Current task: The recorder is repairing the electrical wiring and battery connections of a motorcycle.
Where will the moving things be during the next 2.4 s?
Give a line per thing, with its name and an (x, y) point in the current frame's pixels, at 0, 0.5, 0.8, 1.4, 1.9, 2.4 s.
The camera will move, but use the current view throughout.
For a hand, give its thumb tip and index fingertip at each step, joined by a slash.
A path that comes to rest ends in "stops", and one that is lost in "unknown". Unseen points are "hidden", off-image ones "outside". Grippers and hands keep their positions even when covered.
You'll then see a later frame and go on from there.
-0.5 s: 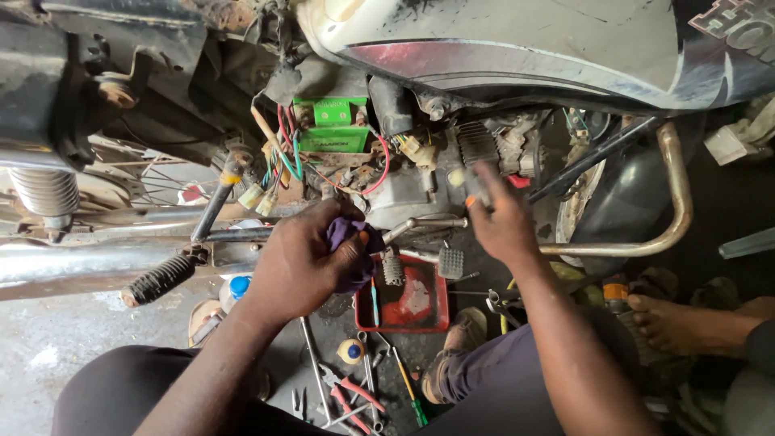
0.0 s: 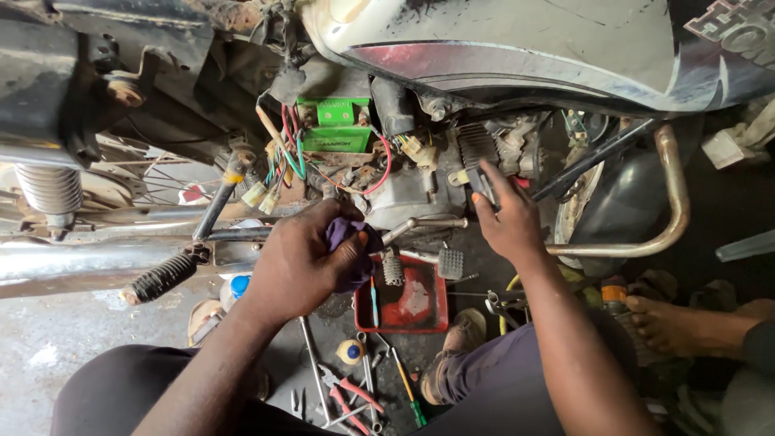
purple cloth rag: (355, 248) (355, 242) (351, 247) (404, 265) (304, 432) hidden
black electrical module with yellowish connector: (477, 183) (511, 218) (725, 239) (429, 320) (430, 306) (408, 299)
left hand: (359, 239)/(353, 220) (366, 236)/(359, 216) (363, 239)/(357, 220) (420, 272)/(399, 268) (251, 355)/(314, 393) (308, 254)/(275, 221)
right hand: (478, 195)/(486, 159) (518, 221)/(516, 220) (764, 278)/(708, 199) (447, 303)/(424, 263) (466, 300)/(411, 263) (427, 302)/(400, 267)

